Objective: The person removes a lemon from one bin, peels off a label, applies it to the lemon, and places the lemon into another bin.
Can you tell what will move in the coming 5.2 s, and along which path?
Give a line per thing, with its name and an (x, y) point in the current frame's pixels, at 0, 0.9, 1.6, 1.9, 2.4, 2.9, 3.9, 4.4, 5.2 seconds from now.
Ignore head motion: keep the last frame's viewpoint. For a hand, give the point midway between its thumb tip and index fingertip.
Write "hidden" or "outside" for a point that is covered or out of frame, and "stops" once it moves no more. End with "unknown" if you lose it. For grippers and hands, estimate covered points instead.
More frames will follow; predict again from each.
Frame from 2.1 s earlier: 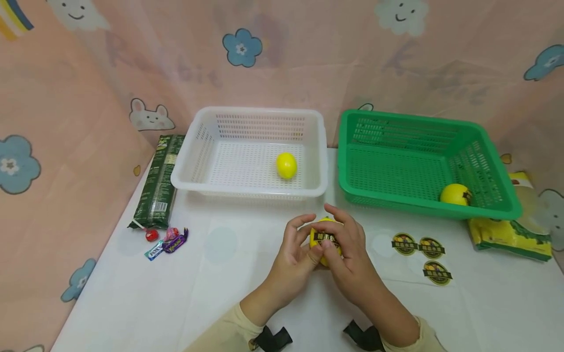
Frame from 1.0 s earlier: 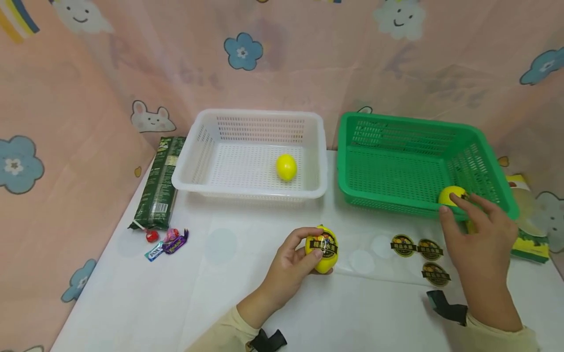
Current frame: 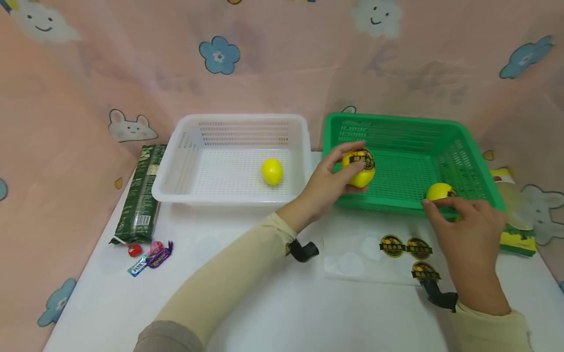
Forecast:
yellow lemon: (359, 167) (381, 185) stops
yellow lemon: (272, 172) (272, 172) (272, 172) (272, 172) (272, 172) (272, 172) (271, 171) (274, 133) (272, 264)
left hand: (371, 156) (401, 170) (355, 162) (308, 152) (284, 153) (293, 157) (290, 168) (292, 130) (291, 256)
right hand: (439, 206) (439, 206) (435, 195) (358, 183) (285, 200) stops

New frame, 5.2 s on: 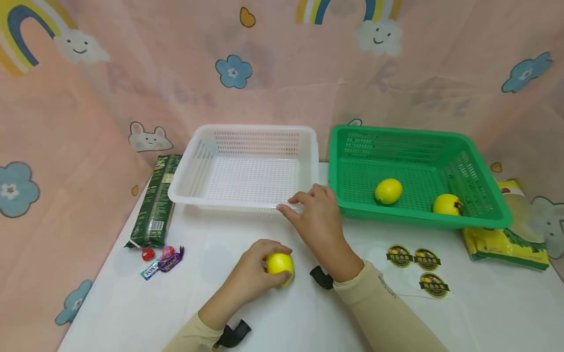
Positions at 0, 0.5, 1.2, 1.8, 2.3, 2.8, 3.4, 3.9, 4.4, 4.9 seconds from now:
round black and gold label: (400, 256) (400, 256) (400, 256) (400, 256) (410, 266) (408, 263) (420, 276) (424, 274) (406, 272) (389, 267)
clear label backing sheet: (394, 271) (394, 271) (394, 271) (394, 271) (392, 289) (382, 302) (382, 295) (363, 297) stops
left hand: (298, 262) (300, 263) (319, 256) (389, 262) (391, 267) (403, 272) (399, 267) (389, 267) (303, 249) (303, 257)
right hand: (292, 207) (293, 207) (385, 230) (427, 257) (426, 260) (411, 263) (438, 274) (442, 273) (422, 270) (403, 267)

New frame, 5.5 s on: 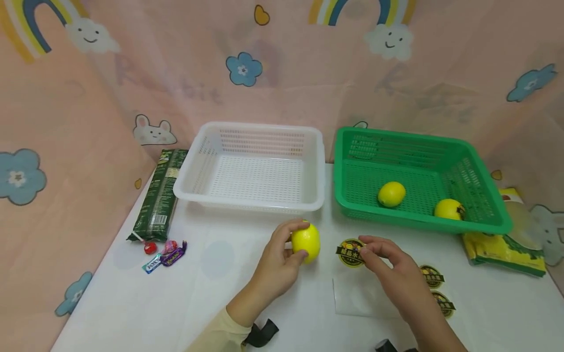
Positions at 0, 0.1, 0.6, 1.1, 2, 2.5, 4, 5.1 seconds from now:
yellow lemon: (305, 242) (312, 241) (318, 245) (318, 248) (327, 254) (327, 259) (319, 249) (316, 252)
round black and gold label: (352, 252) (345, 248) (330, 248) (319, 248) (328, 255) (326, 258) (318, 248) (316, 243)
right hand: (365, 250) (358, 246) (343, 244) (341, 240) (325, 247) (325, 247) (323, 242) (445, 209)

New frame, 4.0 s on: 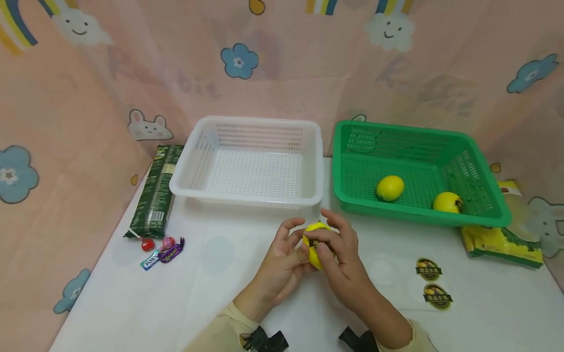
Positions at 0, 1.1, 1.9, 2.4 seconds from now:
yellow lemon: (317, 245) (314, 248) (331, 221) (364, 170)
round black and gold label: (316, 243) (315, 239) (332, 213) (370, 162)
left hand: (315, 231) (319, 234) (339, 207) (380, 158)
right hand: (321, 238) (444, 204) (447, 212) (446, 212)

